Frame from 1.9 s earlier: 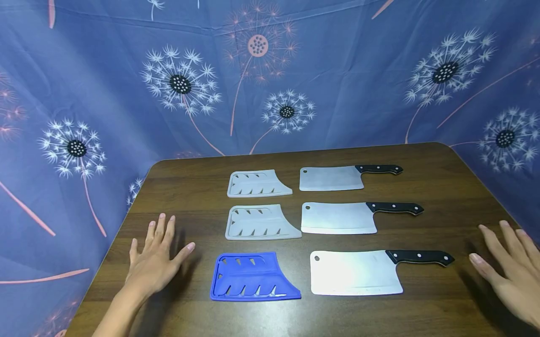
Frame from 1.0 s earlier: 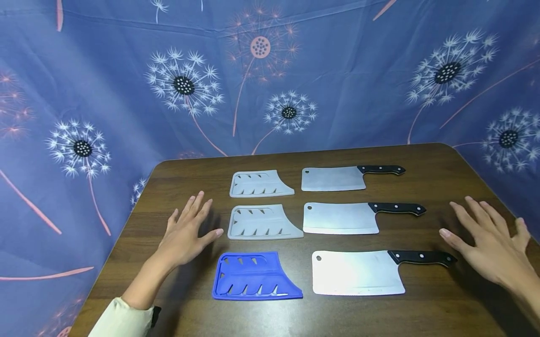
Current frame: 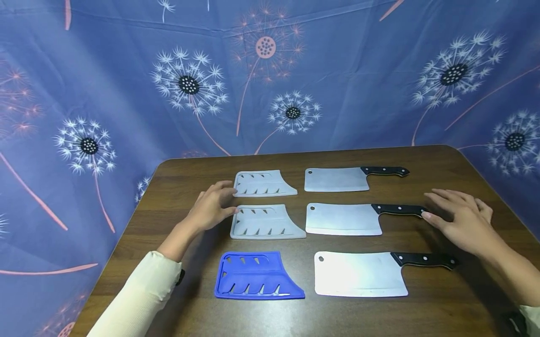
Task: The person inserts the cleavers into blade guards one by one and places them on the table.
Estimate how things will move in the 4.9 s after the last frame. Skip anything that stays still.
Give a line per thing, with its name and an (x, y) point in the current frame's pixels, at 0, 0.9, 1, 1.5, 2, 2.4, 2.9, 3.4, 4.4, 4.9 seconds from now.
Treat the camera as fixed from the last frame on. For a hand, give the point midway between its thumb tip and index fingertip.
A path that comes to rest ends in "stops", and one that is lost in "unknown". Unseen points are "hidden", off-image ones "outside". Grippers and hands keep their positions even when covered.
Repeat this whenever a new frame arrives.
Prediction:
left hand: (242, 201) (252, 185) (252, 184) (255, 182) (260, 181) (261, 182) (261, 181) (263, 182) stops
right hand: (435, 202) (414, 187) (412, 185) (400, 177) (394, 169) (390, 169) (389, 169) (385, 167) (383, 171) (383, 172)

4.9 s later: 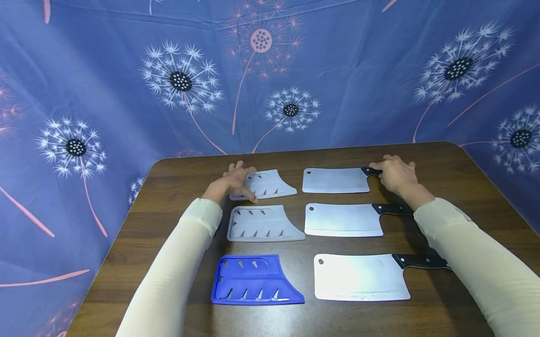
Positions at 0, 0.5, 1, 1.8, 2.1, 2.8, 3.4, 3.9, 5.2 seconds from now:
translucent white blade guard: (260, 185) (260, 181) (259, 177) (256, 171) (258, 168) (261, 165) (261, 165) (259, 165) (270, 167)
black-handled steel cleaver: (353, 180) (356, 173) (362, 167) (378, 158) (377, 156) (367, 156) (362, 157) (361, 158) (349, 165)
left hand: (262, 185) (261, 182) (262, 177) (255, 171) (256, 170) (259, 167) (259, 166) (257, 167) (268, 168)
right hand: (384, 170) (390, 166) (401, 158) (425, 150) (425, 148) (416, 148) (409, 148) (409, 149) (394, 153)

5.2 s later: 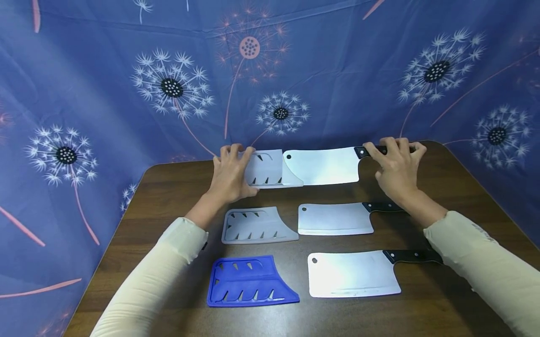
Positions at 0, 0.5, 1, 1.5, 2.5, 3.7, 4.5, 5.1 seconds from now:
translucent white blade guard: (262, 169) (261, 172) (279, 169) (280, 170) (280, 169) (281, 175) (280, 180) (280, 183)
black-handled steel cleaver: (338, 165) (335, 166) (308, 168) (305, 169) (303, 168) (302, 173) (301, 178) (300, 181)
left hand: (260, 170) (262, 173) (277, 170) (278, 170) (280, 170) (281, 176) (280, 181) (280, 184)
right hand: (381, 153) (373, 153) (348, 156) (343, 155) (338, 154) (333, 161) (330, 167) (327, 171)

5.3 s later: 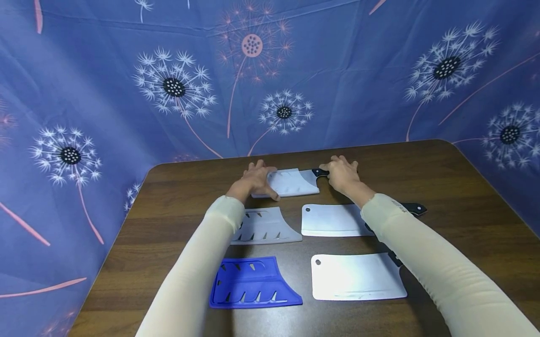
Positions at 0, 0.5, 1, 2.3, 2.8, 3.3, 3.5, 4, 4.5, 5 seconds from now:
left hand: (283, 184) (285, 183) (276, 184) (255, 213) (257, 224) (257, 228) stops
right hand: (332, 171) (334, 169) (346, 171) (391, 192) (393, 201) (389, 205) stops

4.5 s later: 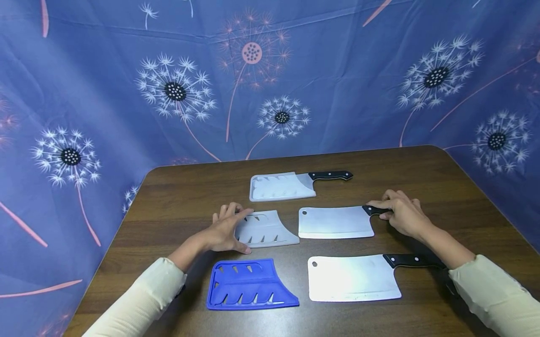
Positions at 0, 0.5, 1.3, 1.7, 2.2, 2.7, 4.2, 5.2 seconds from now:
translucent white blade guard: (256, 228) (256, 229) (256, 219) (254, 211) (252, 206) (252, 204) (252, 204) (257, 211)
black-handled steel cleaver: (354, 221) (356, 220) (359, 206) (359, 201) (359, 198) (358, 198) (355, 201) (338, 207)
left hand: (257, 231) (257, 232) (255, 221) (252, 213) (250, 209) (251, 207) (250, 206) (258, 212)
right hand: (383, 211) (386, 210) (398, 199) (399, 193) (399, 190) (398, 189) (396, 192) (379, 196)

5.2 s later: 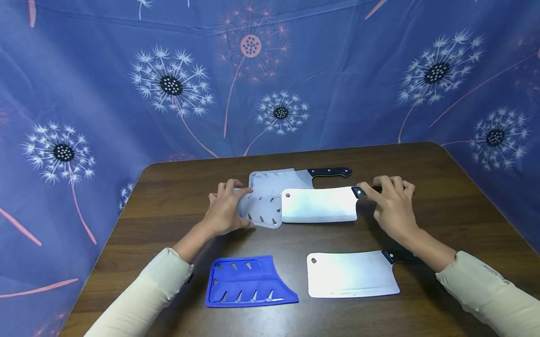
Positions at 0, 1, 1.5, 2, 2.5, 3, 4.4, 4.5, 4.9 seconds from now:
translucent white blade guard: (256, 209) (258, 212) (252, 226) (251, 226) (232, 227) (216, 223) (234, 205) (237, 203) (241, 202)
left hand: (257, 209) (265, 214) (260, 227) (258, 202) (252, 202) (225, 211) (233, 207) (236, 205) (242, 204)

